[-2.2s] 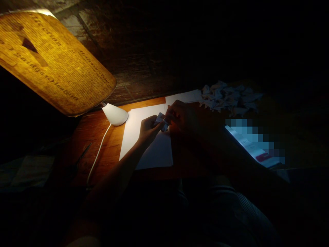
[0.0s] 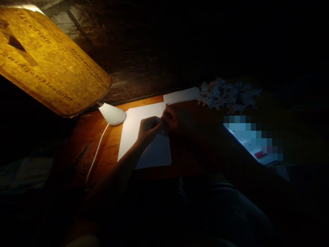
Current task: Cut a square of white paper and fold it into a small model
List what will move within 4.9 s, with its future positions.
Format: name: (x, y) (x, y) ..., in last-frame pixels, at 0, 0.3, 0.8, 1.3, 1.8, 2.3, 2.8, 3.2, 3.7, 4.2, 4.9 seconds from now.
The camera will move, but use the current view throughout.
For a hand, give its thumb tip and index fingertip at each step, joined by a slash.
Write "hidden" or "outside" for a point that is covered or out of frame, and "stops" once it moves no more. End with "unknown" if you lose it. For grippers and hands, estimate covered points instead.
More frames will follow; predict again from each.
small folded white paper model: (162, 125) (162, 125) (161, 123) (160, 123) (156, 119) (160, 110) (161, 108) (160, 111) (158, 115) (159, 124) (159, 128)
left hand: (168, 122)/(162, 129) (166, 120)/(159, 128) (168, 121)/(163, 126) (166, 123)/(160, 126) (158, 117)/(153, 121) (157, 115)/(152, 114) (157, 116)/(153, 114) (158, 118)/(151, 111) (153, 117)/(152, 117) (160, 126)/(159, 123) (159, 127)/(162, 127)
right hand: (161, 118)/(164, 119) (159, 115)/(162, 119) (158, 115)/(165, 120) (157, 116)/(163, 121) (156, 118)/(163, 120) (162, 107)/(169, 113) (162, 108)/(168, 112) (162, 110)/(166, 111) (165, 118)/(163, 117) (165, 129)/(164, 129) (162, 130)/(162, 131)

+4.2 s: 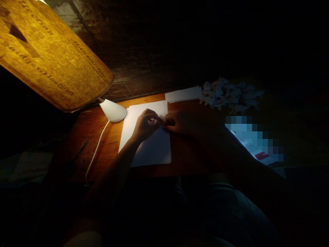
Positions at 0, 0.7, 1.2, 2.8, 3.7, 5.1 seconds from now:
left hand: (161, 123)/(160, 121) (160, 125)/(164, 125) (159, 126)/(162, 127) (159, 126)/(155, 126) (159, 127)/(162, 129) (165, 128)/(168, 128)

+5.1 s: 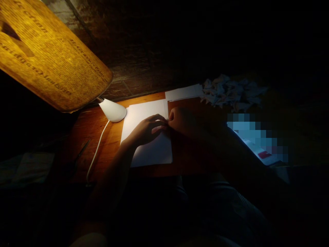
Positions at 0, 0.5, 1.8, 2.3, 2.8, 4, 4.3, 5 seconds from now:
left hand: (165, 128)/(169, 127) (163, 128)/(170, 128) (162, 129)/(169, 129) (163, 129)/(169, 126) (161, 131)/(169, 125) (159, 127)/(162, 128) (159, 129)/(164, 124) (164, 126)/(166, 126)

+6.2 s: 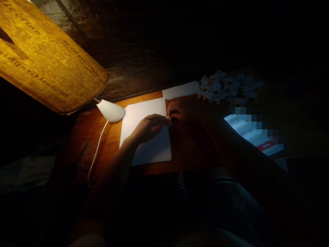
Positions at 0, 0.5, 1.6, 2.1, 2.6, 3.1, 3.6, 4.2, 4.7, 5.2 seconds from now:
small folded white paper model: (169, 121) (168, 121) (169, 122) (169, 122) (168, 121) (168, 121) (168, 121) (167, 119) (158, 115) (155, 114)
left hand: (163, 126)/(171, 125) (162, 127)/(169, 126) (161, 128)/(170, 128) (157, 129)/(171, 127) (158, 129)/(170, 128) (157, 130)/(171, 126) (158, 130)/(171, 126) (159, 130)/(171, 127) (158, 113)/(155, 110) (162, 116)/(156, 116)
right hand: (171, 116)/(169, 119) (170, 116)/(169, 118) (169, 117)/(169, 118) (168, 117)/(169, 116) (165, 117)/(168, 116) (165, 117)/(168, 117) (166, 116)/(169, 117) (168, 112)/(170, 115) (159, 113)/(161, 112) (155, 112)/(160, 114)

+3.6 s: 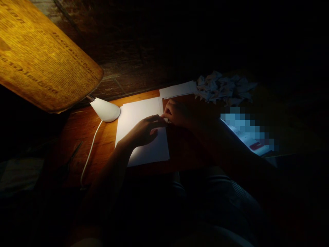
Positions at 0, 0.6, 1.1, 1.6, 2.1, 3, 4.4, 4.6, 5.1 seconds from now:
small folded white paper model: (166, 121) (164, 119) (155, 114) (152, 113) (148, 115) (156, 121) (155, 119) (155, 118) (158, 123)
left hand: (155, 130)/(169, 126) (156, 129)/(168, 126) (155, 112)/(151, 109) (159, 115)/(153, 115) (151, 112)/(144, 117) (162, 124)/(156, 126) (156, 113)/(149, 121) (155, 113)/(149, 119) (158, 123)/(154, 121)
right hand: (163, 116)/(166, 117) (165, 112)/(167, 115) (156, 113)/(158, 111) (152, 111)/(157, 114) (155, 114)/(156, 113) (158, 117)/(157, 120) (151, 129)/(153, 126) (150, 126)/(155, 125) (156, 128)/(161, 127)

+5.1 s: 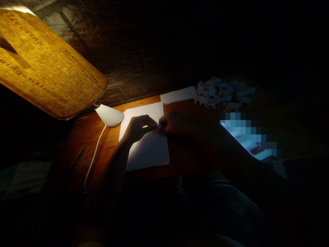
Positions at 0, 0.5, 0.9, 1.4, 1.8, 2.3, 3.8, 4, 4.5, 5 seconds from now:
small folded white paper model: (159, 128) (159, 130) (155, 123) (157, 112) (153, 110) (152, 115) (155, 121) stops
left hand: (159, 127)/(155, 126) (157, 131)/(152, 130) (152, 120)/(149, 112) (158, 121)/(154, 118) (154, 118)/(151, 120) (150, 118)/(149, 120) (157, 125)/(154, 120) stops
right hand: (156, 133)/(161, 131) (157, 135)/(160, 133) (153, 130)/(158, 130) (152, 115)/(158, 121) (155, 111)/(161, 117) (156, 118)/(153, 117) (160, 122)/(158, 122) stops

